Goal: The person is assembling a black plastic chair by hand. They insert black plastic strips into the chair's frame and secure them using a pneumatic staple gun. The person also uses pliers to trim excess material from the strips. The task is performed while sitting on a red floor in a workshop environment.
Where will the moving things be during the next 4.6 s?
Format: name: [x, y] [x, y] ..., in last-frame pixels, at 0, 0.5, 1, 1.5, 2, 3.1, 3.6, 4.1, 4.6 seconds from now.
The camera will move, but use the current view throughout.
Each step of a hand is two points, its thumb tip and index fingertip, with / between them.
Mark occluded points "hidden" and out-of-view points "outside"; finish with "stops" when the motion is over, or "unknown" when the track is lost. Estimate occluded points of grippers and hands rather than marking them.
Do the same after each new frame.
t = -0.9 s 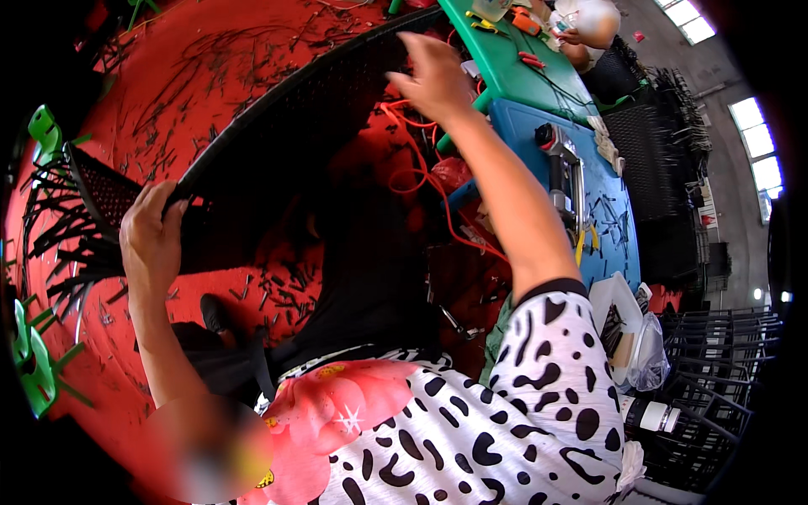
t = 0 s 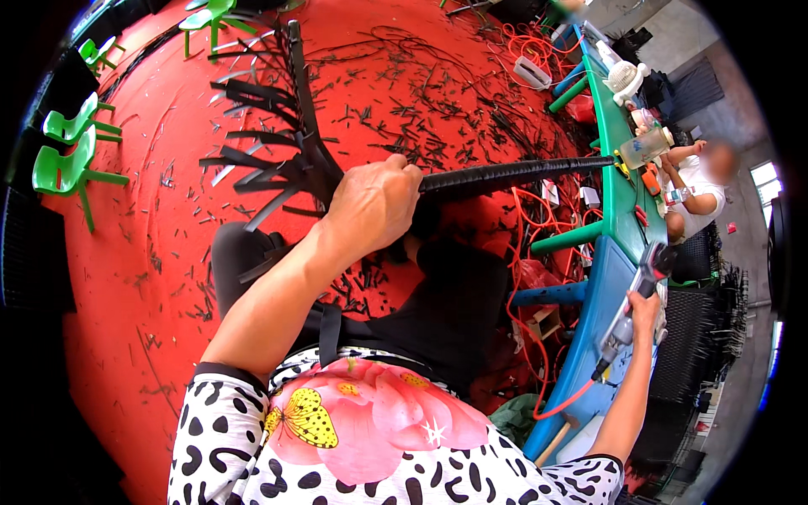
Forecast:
black woven chair frame: [404, 189] [348, 182] [336, 179] [338, 178] [338, 174] [435, 197] [438, 200] [412, 187] [409, 187]
gray pneumatic staple gun: [638, 297] [539, 251] [504, 246] [496, 241] [497, 241] [610, 282] [615, 286] [615, 286] hidden
yellow-handled cutting pliers: [602, 364] [602, 364] [602, 364] [602, 364] [602, 364] [602, 364] [602, 364] [637, 344] [467, 165]
left hand: [411, 194]/[411, 180] [406, 197]/[414, 184] [409, 198]/[413, 193] [414, 197]/[419, 191] [414, 195]/[422, 183] [373, 166]/[371, 123] [370, 175]/[371, 129] [392, 169]/[403, 128] [385, 166]/[411, 128]
right hand: [629, 291]/[633, 295] [538, 310]/[540, 300] [509, 317]/[513, 304] [506, 308]/[512, 297] [508, 296]/[512, 293] [604, 272]/[614, 274] [612, 331]/[633, 326] [632, 346]/[631, 353] [502, 208]/[506, 153]

